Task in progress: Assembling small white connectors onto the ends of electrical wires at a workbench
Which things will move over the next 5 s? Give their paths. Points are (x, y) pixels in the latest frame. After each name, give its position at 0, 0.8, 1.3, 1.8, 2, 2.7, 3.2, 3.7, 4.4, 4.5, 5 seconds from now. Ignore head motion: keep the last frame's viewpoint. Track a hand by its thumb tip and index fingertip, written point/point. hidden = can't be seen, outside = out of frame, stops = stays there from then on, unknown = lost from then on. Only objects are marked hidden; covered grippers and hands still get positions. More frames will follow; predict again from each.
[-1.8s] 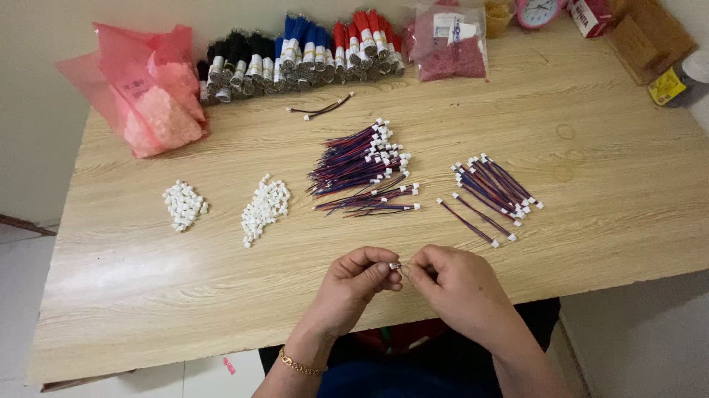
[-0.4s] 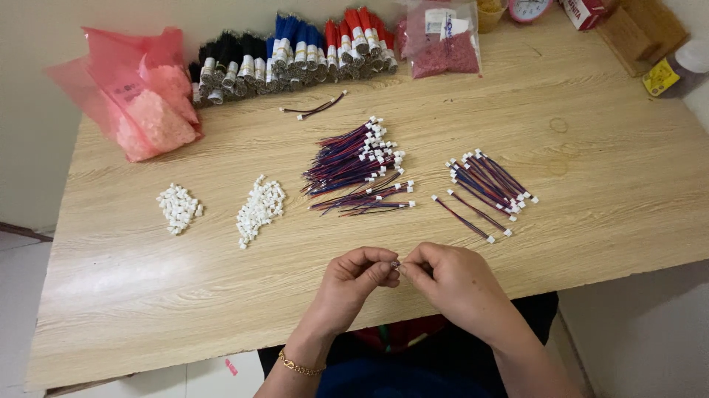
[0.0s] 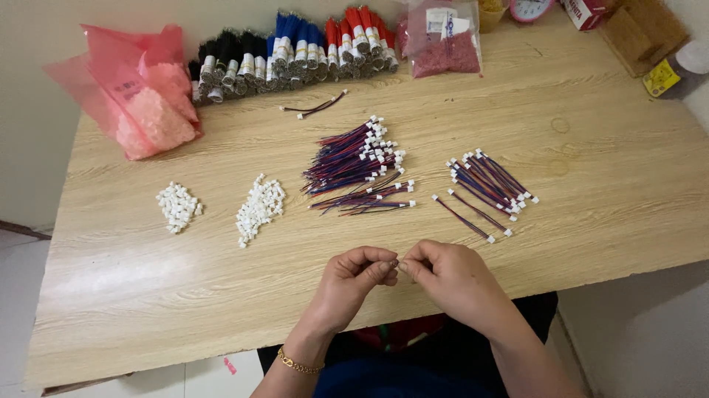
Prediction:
multicolored wire set with white connector: (400, 263) (395, 256) (431, 204) hidden hidden hidden (466, 227) stops
multicolored wire set with white connector: hidden hidden (386, 204) (387, 198) (398, 209) (419, 214) (414, 245) (420, 237) (397, 254) (397, 252) (399, 246)
multicolored wire set with white connector: hidden hidden hidden (370, 205) (376, 225) stops
left hand: (388, 265)/(393, 259) (387, 258)/(392, 251) (371, 214)/(369, 201) (349, 212)/(350, 197) (331, 209)/(325, 185) (336, 225)/(343, 187) (414, 248)/(425, 236) (370, 244)/(373, 257) (392, 256)/(391, 268) (389, 257)/(392, 267) (385, 245)/(387, 249)
right hand: (405, 266)/(411, 274) (402, 259)/(403, 264) (425, 210)/(427, 194) (417, 198)/(412, 189) (427, 206)/(423, 198) (452, 211)/(453, 191) (428, 248)/(425, 228) (465, 237)/(460, 218) (403, 258)/(403, 259) (405, 256)/(404, 261) (408, 248)/(406, 253)

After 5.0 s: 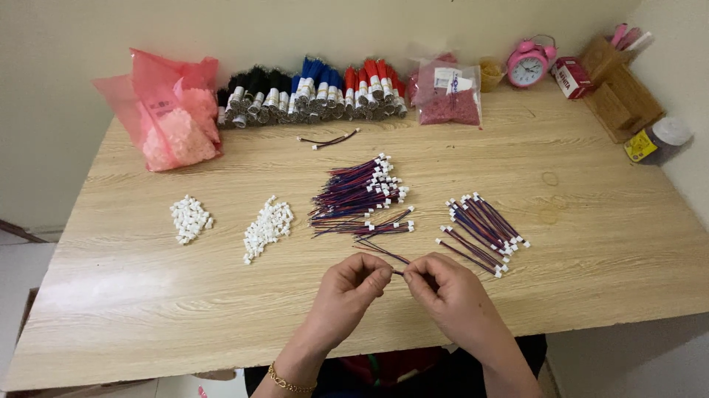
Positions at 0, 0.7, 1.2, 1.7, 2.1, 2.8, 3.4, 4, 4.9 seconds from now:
left hand: (387, 271)/(387, 276) (382, 265)/(386, 269) (386, 267)/(390, 267) (389, 272)/(392, 273) (387, 270)/(390, 268) (387, 271)/(393, 273) (392, 275)/(397, 273) (390, 269)/(393, 274) (263, 253)/(253, 248)

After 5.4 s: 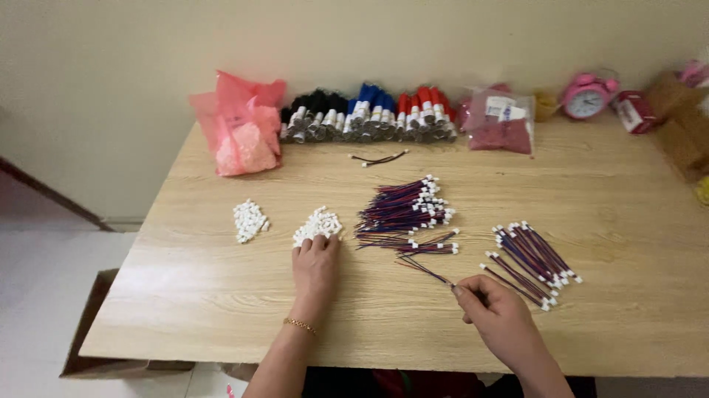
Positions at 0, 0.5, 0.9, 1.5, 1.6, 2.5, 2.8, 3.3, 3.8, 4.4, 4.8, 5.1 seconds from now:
multicolored wire set with white connector: (454, 289) (457, 303) (469, 290) (468, 282) (467, 281) (452, 292) (451, 293) (449, 291) (449, 290) (447, 284) (447, 284) (461, 277)
small white connector: hidden hidden hidden (443, 285) (444, 286) (434, 296) (432, 296) (431, 296) (435, 298) (429, 292) (432, 297) (444, 278)
left hand: (329, 255)/(335, 239) (355, 245)/(351, 242) (350, 246)/(352, 239) (444, 292)/(445, 278) (443, 296)/(446, 279) (427, 300)/(431, 292) (426, 300)/(430, 290) (424, 300)/(428, 291) (429, 302)/(431, 294) (428, 296)/(431, 287) (428, 298)/(431, 296) (420, 282)/(424, 270)
right hand: (458, 292)/(455, 299) (461, 304)/(460, 312) (459, 296)/(457, 299) (457, 296)/(457, 302) (456, 296)/(459, 307) (449, 304)/(448, 313) (448, 305)/(449, 316) (450, 304)/(450, 315) (447, 304)/(450, 311) (443, 298)/(443, 309) (439, 299)/(442, 309) (455, 287)/(456, 287)

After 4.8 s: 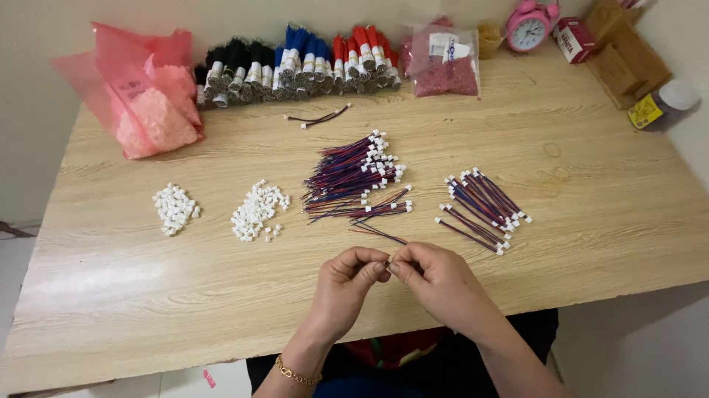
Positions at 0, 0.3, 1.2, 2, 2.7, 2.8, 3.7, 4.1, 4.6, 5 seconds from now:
multicolored wire set with white connector: (391, 264) (412, 244) (462, 237) stops
multicolored wire set with white connector: (381, 232) (381, 232) (390, 241) (413, 252) (390, 259) (391, 257) (388, 253) (390, 252) (388, 258) (384, 258)
small white connector: (387, 264) (399, 240) (432, 226) stops
left hand: (383, 266)/(386, 263) (374, 249)/(377, 235) (353, 232)/(358, 213) (367, 256)/(367, 264) (365, 248)/(375, 247) (360, 246)/(373, 251) (378, 254)/(379, 257) stops
right hand: (394, 266)/(397, 275) (411, 247)/(412, 247) (414, 254)/(417, 246) (460, 252)/(460, 246) (397, 260)/(397, 267) (398, 259)/(400, 269) (393, 257)/(392, 262) (397, 256)/(393, 257) (396, 264)/(399, 271) (390, 264)/(389, 266)

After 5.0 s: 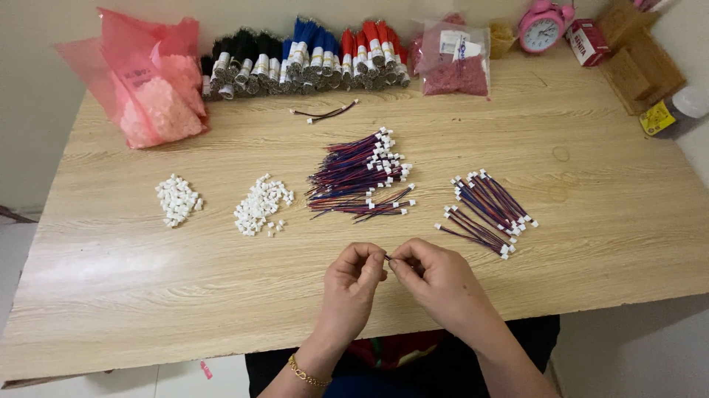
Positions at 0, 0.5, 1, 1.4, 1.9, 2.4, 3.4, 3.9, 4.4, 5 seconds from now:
left hand: (380, 256)/(383, 259) (373, 251)/(377, 252) (369, 259)/(380, 242) (369, 251)/(379, 250) (346, 238)/(341, 219) (285, 221)/(282, 222) (378, 265)/(381, 253) (378, 268)/(383, 259) (379, 269)/(384, 260) (385, 267)/(390, 263)
right hand: (394, 264)/(393, 266) (389, 257)/(388, 260) (392, 257)/(390, 263) (392, 261)/(392, 271) (395, 261)/(394, 264) (392, 259)/(393, 268) (405, 268)/(404, 278) stops

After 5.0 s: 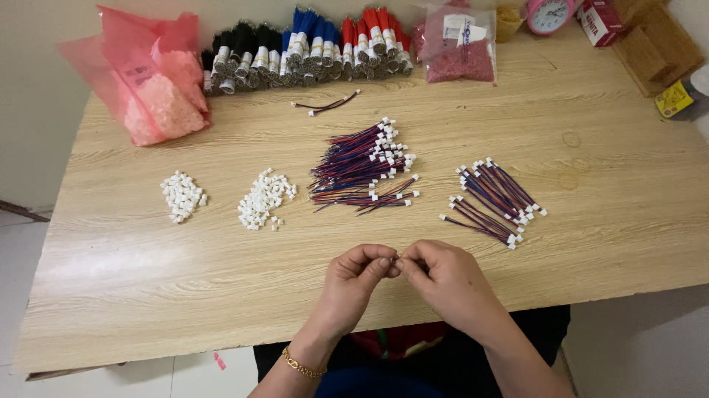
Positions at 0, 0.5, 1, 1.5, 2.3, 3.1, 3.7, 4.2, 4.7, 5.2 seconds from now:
multicolored wire set with white connector: (398, 260) (452, 218) (475, 237) stops
multicolored wire set with white connector: (377, 202) (377, 202) (372, 205) (378, 215) (414, 257) (403, 261) (393, 246) (394, 251) (392, 247) (392, 243)
small white connector: (393, 261) (444, 216) hidden hidden hidden hidden (443, 215) stops
left hand: (389, 260)/(393, 255) (352, 220)/(353, 203) (357, 227)/(353, 205) (357, 226)/(351, 202) (416, 247)/(417, 234) (388, 258)/(386, 268) (374, 242)/(380, 244) (387, 248)/(387, 252) (382, 244)/(384, 251) (379, 244)/(385, 245)
right hand: (402, 264)/(406, 272) (452, 222)/(457, 221) (401, 212)/(406, 200) (406, 230)/(413, 214) (427, 253)/(426, 245) (424, 258)/(422, 244) (407, 248)/(405, 254) (407, 253)/(407, 261) (403, 253)/(398, 247) (402, 248)/(398, 250)

